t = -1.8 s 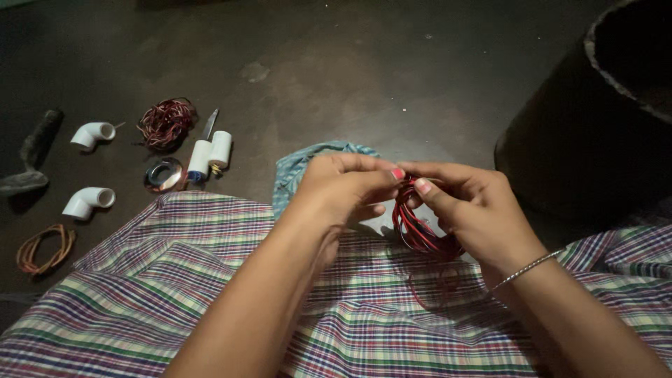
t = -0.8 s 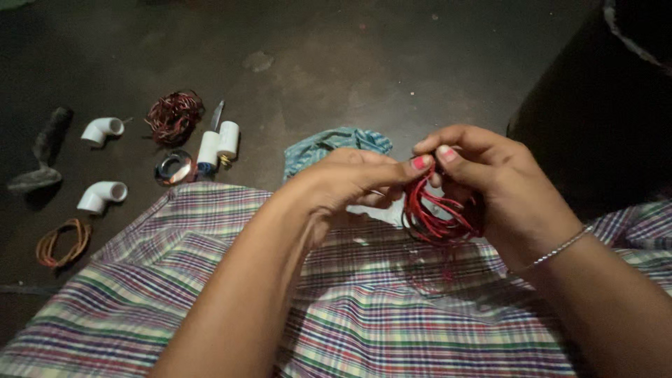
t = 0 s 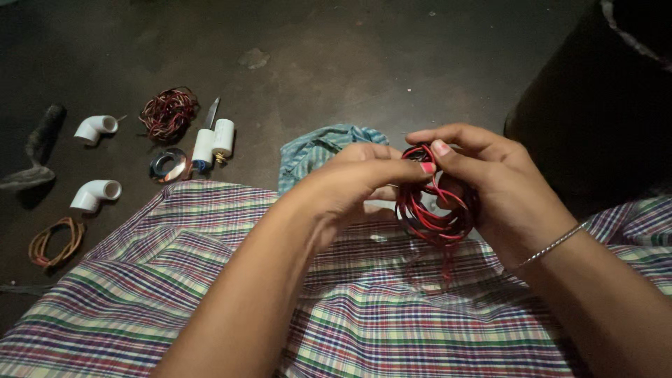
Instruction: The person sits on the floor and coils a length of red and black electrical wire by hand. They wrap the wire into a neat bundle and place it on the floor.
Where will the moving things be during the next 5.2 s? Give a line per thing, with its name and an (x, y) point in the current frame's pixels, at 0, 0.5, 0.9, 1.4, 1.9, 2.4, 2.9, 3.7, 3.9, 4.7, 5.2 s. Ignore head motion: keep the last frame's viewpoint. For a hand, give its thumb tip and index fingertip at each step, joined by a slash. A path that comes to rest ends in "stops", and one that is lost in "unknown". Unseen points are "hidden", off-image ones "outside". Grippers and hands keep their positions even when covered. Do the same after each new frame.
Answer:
red and black wire coil: (434, 197) (428, 191) (416, 184) (416, 188) (413, 187) (413, 191) (420, 190) (430, 196) (427, 196) (429, 195) (428, 204)
left hand: (427, 167)/(422, 176) (421, 155)/(429, 168) (422, 142)/(426, 150) (423, 146)/(410, 141) (431, 164)/(430, 155) (408, 174)/(398, 154) (417, 158)/(423, 144) (419, 172)/(409, 148) (413, 174)/(400, 155) (408, 144)/(418, 158) (428, 156)/(422, 152)
right hand: (438, 145)/(414, 144) (439, 131)/(408, 134) (439, 141)/(408, 126) (416, 175)/(409, 134) (429, 186)/(427, 139) (420, 174)/(405, 137) (441, 167)/(422, 139) (436, 169)/(415, 144) (436, 167)/(415, 146) (427, 167)/(418, 148) (423, 185)/(422, 154)

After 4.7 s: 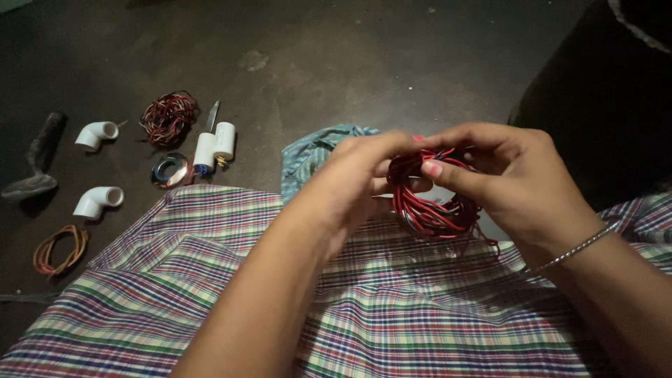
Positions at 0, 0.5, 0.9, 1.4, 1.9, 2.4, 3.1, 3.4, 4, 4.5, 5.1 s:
red and black wire coil: (434, 195) (433, 205) (434, 204) (432, 202) (437, 207) (443, 211) (451, 217) (429, 151) (438, 153) (435, 191) (420, 179)
left hand: (411, 144)/(421, 158) (432, 156)/(425, 151) (406, 146)/(426, 168) (399, 154)/(407, 153) (426, 137)/(425, 135) (437, 160)/(435, 152) (437, 182)/(422, 172) (394, 136)/(386, 140) (408, 144)/(390, 140) (430, 175)/(425, 154) (408, 145)/(433, 142)
right hand: (431, 167)/(421, 148) (427, 185)/(425, 154) (430, 189)/(423, 165) (427, 179)/(420, 155) (436, 160)/(430, 142) (467, 154)/(452, 160) (460, 135)/(446, 168) (474, 113)/(435, 140) (448, 135)/(425, 147) (444, 176)/(427, 173) (457, 133)/(450, 174)

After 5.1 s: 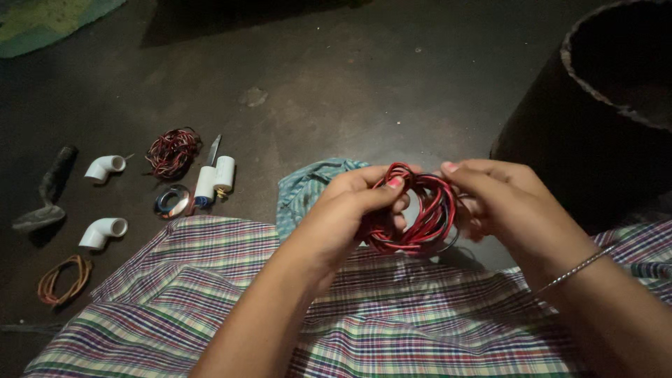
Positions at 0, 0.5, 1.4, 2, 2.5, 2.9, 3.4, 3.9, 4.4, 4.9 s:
red and black wire coil: (412, 210) (409, 217) (409, 231) (408, 216) (404, 215) (399, 214) (399, 218) (402, 222) (403, 221) (400, 214)
left hand: (398, 180)/(422, 175) (388, 181)/(424, 182) (406, 181)/(434, 189) (399, 161)/(407, 177) (407, 172)/(406, 190) (403, 173)/(396, 190) (405, 180)/(407, 189) (405, 177)/(410, 191) (409, 180)/(413, 193) (403, 202)/(406, 187)
right hand: (445, 165)/(441, 203) (450, 174)/(436, 191) (463, 172)/(460, 161) (440, 186)/(425, 195) (416, 188)/(422, 187) (412, 209)/(411, 204) (400, 217)/(409, 204) (425, 199)/(417, 217) (410, 216)/(417, 208) (426, 205)/(430, 198)

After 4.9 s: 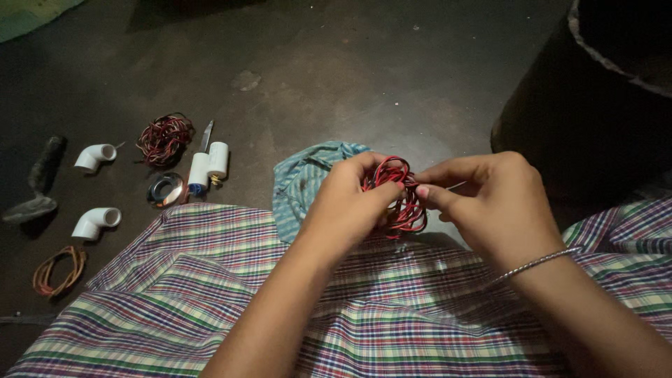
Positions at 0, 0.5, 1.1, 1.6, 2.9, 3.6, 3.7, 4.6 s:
red and black wire coil: (396, 200) (399, 201) (397, 202) (408, 182) (389, 190) (394, 193) (392, 192) (393, 208)
left hand: (398, 187)/(401, 172) (413, 190)/(413, 169) (410, 185)/(404, 195) (409, 153)/(411, 165) (388, 167)/(383, 157) (399, 165)/(394, 155) (399, 166)/(398, 155) (412, 198)/(402, 204)
right hand: (422, 190)/(426, 183) (448, 156)/(435, 158) (454, 161)/(448, 151) (428, 178)/(412, 176) (409, 178)/(394, 170) (405, 202)/(413, 183) (407, 201)/(414, 183) (442, 171)/(439, 164)

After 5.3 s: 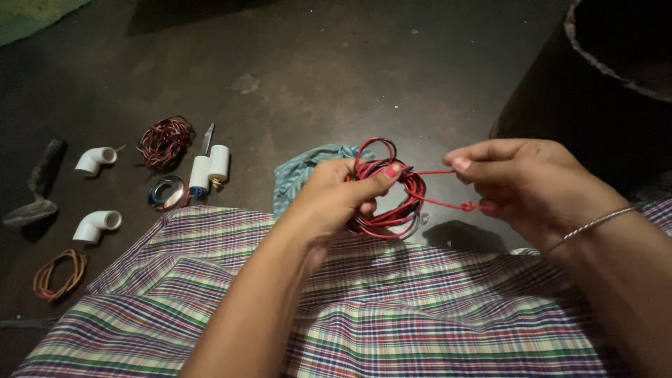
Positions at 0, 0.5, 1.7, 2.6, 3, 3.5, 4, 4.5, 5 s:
red and black wire coil: (386, 194) (391, 201) (383, 192) (388, 183) (390, 181) (391, 195) (348, 174) (387, 187) (382, 177)
left hand: (402, 169)/(389, 192) (407, 188)/(400, 194) (395, 177)/(398, 172) (399, 162)/(400, 162) (404, 162)/(402, 159) (407, 185)/(400, 187) (360, 157)/(359, 161) (393, 162)/(393, 168) (393, 159)/(390, 160)
right hand: (468, 172)/(461, 171) (470, 152)/(466, 146) (400, 191)/(396, 181) (412, 187)/(414, 178) (431, 165)/(448, 155) (435, 160)/(434, 147) (426, 173)/(410, 160) (407, 201)/(394, 184) (430, 194)/(415, 179)

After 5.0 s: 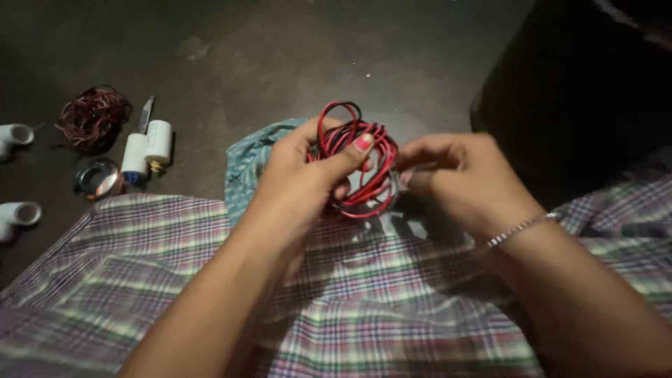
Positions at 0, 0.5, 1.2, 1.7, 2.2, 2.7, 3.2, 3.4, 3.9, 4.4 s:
red and black wire coil: (355, 164) (337, 171) (338, 193) (308, 203) (326, 188) (294, 195) (313, 207) (315, 200) (316, 201) (330, 217)
left hand: (366, 144)/(363, 145) (350, 159)/(344, 156) (354, 169)/(362, 173) (307, 173)/(312, 192) (315, 150)/(330, 162) (311, 168)/(312, 169) (314, 171)/(316, 177) (311, 168)/(320, 172) (320, 178)/(322, 174) (326, 173)/(340, 182)
right hand: (405, 181)/(390, 166) (356, 198)/(353, 175) (438, 165)/(406, 147) (378, 174)/(365, 176) (348, 206)/(343, 211) (312, 236)/(311, 202) (325, 220)/(352, 195) (337, 203)/(355, 183) (369, 177)/(362, 179) (364, 165)/(354, 162)

